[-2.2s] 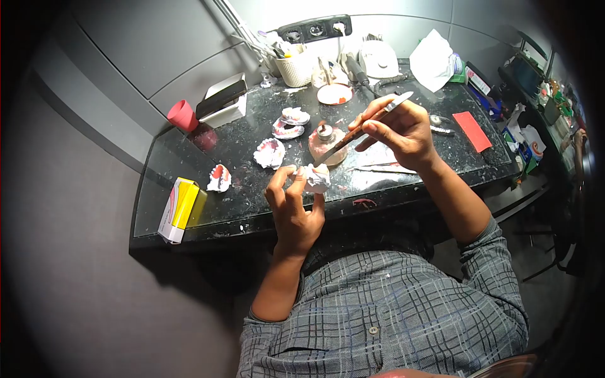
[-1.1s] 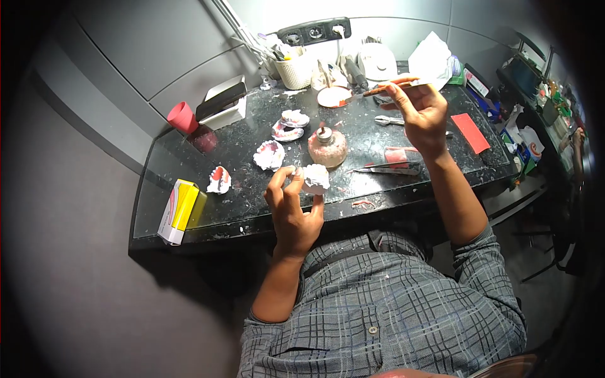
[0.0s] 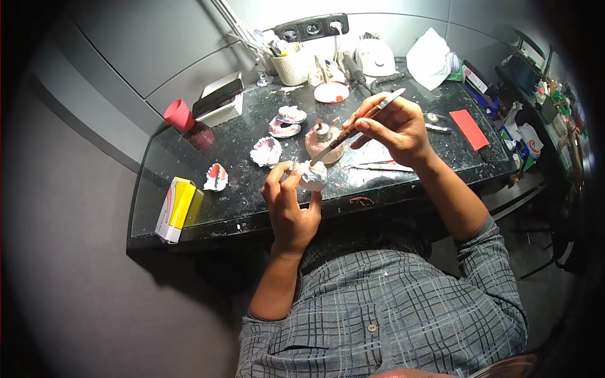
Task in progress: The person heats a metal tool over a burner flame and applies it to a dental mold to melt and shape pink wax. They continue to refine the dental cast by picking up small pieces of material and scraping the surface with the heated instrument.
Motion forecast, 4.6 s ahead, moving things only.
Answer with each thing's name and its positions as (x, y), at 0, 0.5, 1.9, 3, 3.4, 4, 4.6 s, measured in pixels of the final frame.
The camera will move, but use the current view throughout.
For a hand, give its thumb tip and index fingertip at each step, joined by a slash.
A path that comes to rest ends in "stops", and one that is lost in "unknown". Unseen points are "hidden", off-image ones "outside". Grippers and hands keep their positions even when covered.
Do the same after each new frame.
wax knife with wooden handle: (356, 128) (355, 129) (355, 131) (355, 128) (369, 102) (362, 127) (360, 120)
left hand: (318, 186)/(300, 170) (318, 186)/(300, 169) (328, 186)/(299, 166) (331, 186)/(296, 163) (327, 188)/(302, 158) (324, 189)/(303, 155) (330, 191)/(302, 155)
right hand: (363, 121)/(356, 113) (360, 124)/(353, 116) (362, 129)/(355, 119) (361, 124)/(355, 117) (381, 97)/(376, 91) (371, 118)/(364, 112) (370, 111)/(363, 105)

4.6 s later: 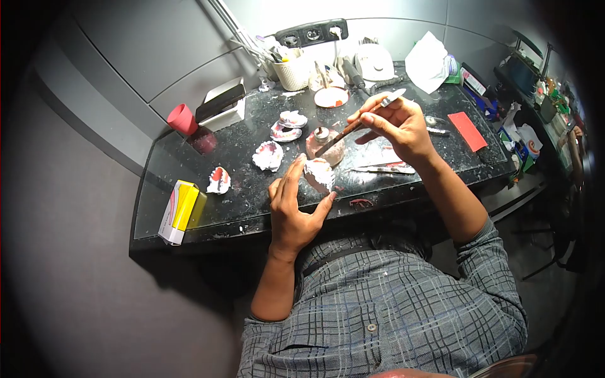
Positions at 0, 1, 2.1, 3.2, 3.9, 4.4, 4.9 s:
wax knife with wooden handle: (358, 124) (364, 108) (363, 110) (354, 127) (361, 121) (360, 129) (360, 128)
right hand: (367, 114)/(361, 110) (374, 101)/(369, 97) (371, 101)/(365, 101) (363, 117)/(355, 112) (369, 110)/(363, 106) (365, 118)/(360, 116) (366, 118)/(360, 116)

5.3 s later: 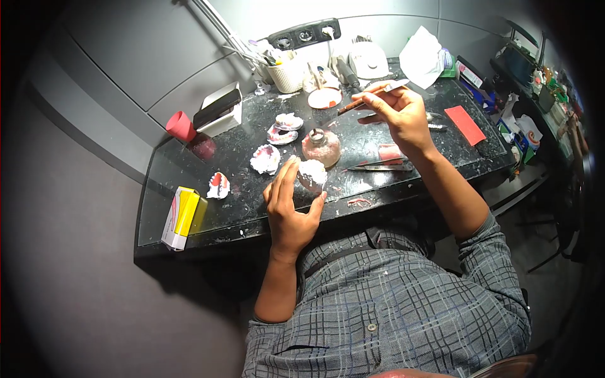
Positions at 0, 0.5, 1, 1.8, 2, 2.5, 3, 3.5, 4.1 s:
white dental cast with pink wax: (312, 176) (312, 176) (311, 175) (257, 168) (255, 169) (261, 171) (282, 180) (284, 183) (304, 182)
wax knife with wooden handle: (361, 102) (358, 104) (359, 105) (366, 103) (366, 104) (372, 127) (346, 125) stops
flat-handled metal scalpel: (381, 168) (381, 168) (381, 168) (381, 168) (381, 168) (381, 168) (363, 166) (402, 157) (419, 146)
left hand: (321, 192)/(298, 160) (320, 192)/(300, 160) (319, 193)/(299, 160) (233, 181)/(259, 156) (231, 183)/(257, 157) (234, 185)/(260, 161) (272, 194)/(276, 167) (267, 198)/(280, 169) (279, 196)/(307, 167)
right hand: (368, 94)/(363, 92) (365, 96)/(360, 93) (365, 96)/(361, 94) (376, 90)/(371, 88) (376, 90)/(372, 89) (375, 101)/(381, 111) (378, 166)/(377, 162) (389, 127)/(384, 121) (400, 136)/(390, 138)

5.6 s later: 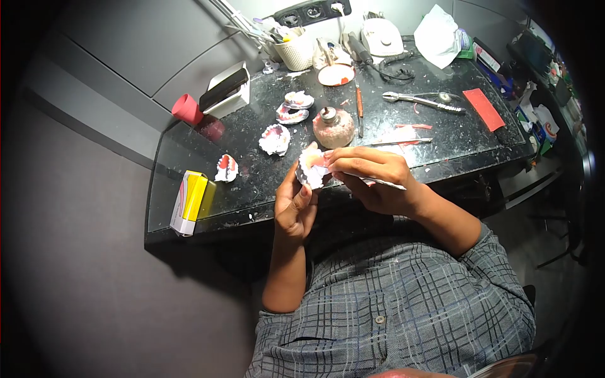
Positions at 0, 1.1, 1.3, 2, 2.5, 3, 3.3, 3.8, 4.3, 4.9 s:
white dental cast with pink wax: (314, 168) (319, 173) (318, 174) (321, 169) (325, 164) (324, 164) (322, 167) (325, 167) (309, 165) (300, 168)
flat-handled metal scalpel: (373, 180) (376, 153) (375, 151) (378, 151) (380, 146) (378, 153) (378, 153) (383, 158) (417, 112) (402, 112)
left hand: (304, 184)/(310, 147) (294, 183)/(323, 151) (291, 183)/(323, 152) (294, 175)/(324, 154) (304, 165)/(330, 150) (304, 165)/(330, 151) (297, 166)/(326, 152) (301, 165)/(330, 153) (276, 166)/(314, 144) (267, 178)/(305, 140)
right hand: (343, 175)/(337, 164) (350, 168)/(344, 161) (349, 168)/(344, 161) (351, 167)/(344, 163) (350, 162)/(344, 156) (349, 163)/(344, 157) (349, 163)/(343, 162) (351, 170)/(347, 169) (383, 118)/(375, 121) (394, 133)/(406, 134)

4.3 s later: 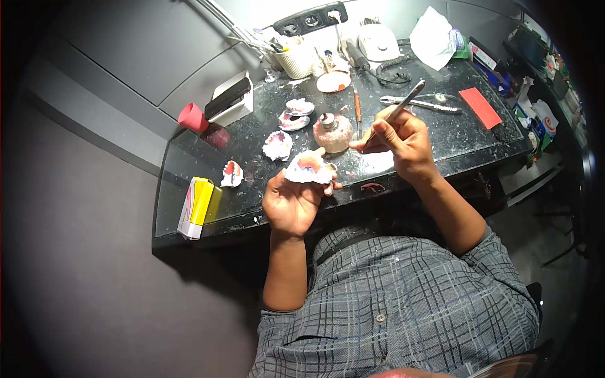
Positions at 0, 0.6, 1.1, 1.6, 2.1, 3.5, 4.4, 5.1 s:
flat-handled metal scalpel: (398, 110) (389, 113) (412, 125) stops
thin metal wax carver: (416, 141) (416, 141) (391, 146) (394, 141) (398, 133) (366, 177) (363, 181) (372, 169)
left hand: (278, 169)/(314, 148) (269, 181)/(305, 145) (273, 172)/(311, 145) (275, 180)/(309, 145) (283, 174)/(313, 147) (295, 172)/(315, 147) (297, 169)/(313, 147) (297, 165)/(322, 151)
right hand: (377, 121)/(370, 123) (390, 135)/(402, 136) (408, 135)/(412, 131) (417, 101)/(416, 100) (373, 139)/(374, 130) (341, 175)/(334, 165) (338, 174)/(332, 166) (344, 171)/(338, 164)

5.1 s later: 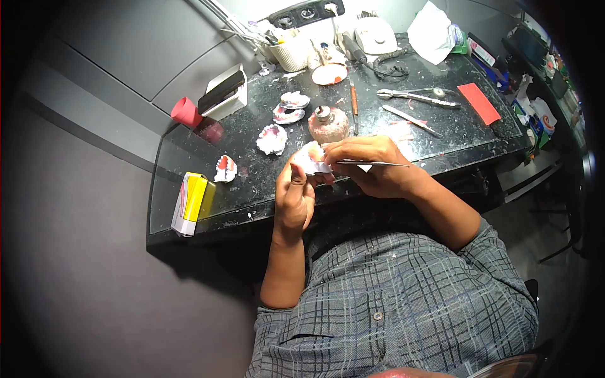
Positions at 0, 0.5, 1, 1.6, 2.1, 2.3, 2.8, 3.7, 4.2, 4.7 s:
white dental cast with pink wax: (312, 159) (313, 159) (313, 157) (314, 157) (311, 157) (311, 157) (314, 157) (344, 215) (297, 149) (297, 144)
thin metal wax carver: (370, 163) (369, 158) (368, 162) (366, 164) (362, 166) (362, 168) (366, 159) (433, 95) (472, 77) (481, 75)
left hand: (292, 159)/(317, 144) (295, 158)/(318, 143) (295, 157)/(320, 146) (296, 156)/(321, 147) (295, 157)/(317, 142) (296, 157)/(317, 142) (298, 157)/(318, 142) (275, 249)/(332, 187) (273, 143)/(281, 140) (219, 65)/(211, 72)
right hand: (340, 165)/(334, 159) (341, 164)/(335, 157) (340, 162)/(333, 156) (341, 163)/(334, 160) (337, 165)/(331, 160) (337, 165)/(331, 160) (338, 164)/(335, 160) (402, 110)/(403, 107) (448, 80)/(448, 88) (465, 76)/(462, 84)

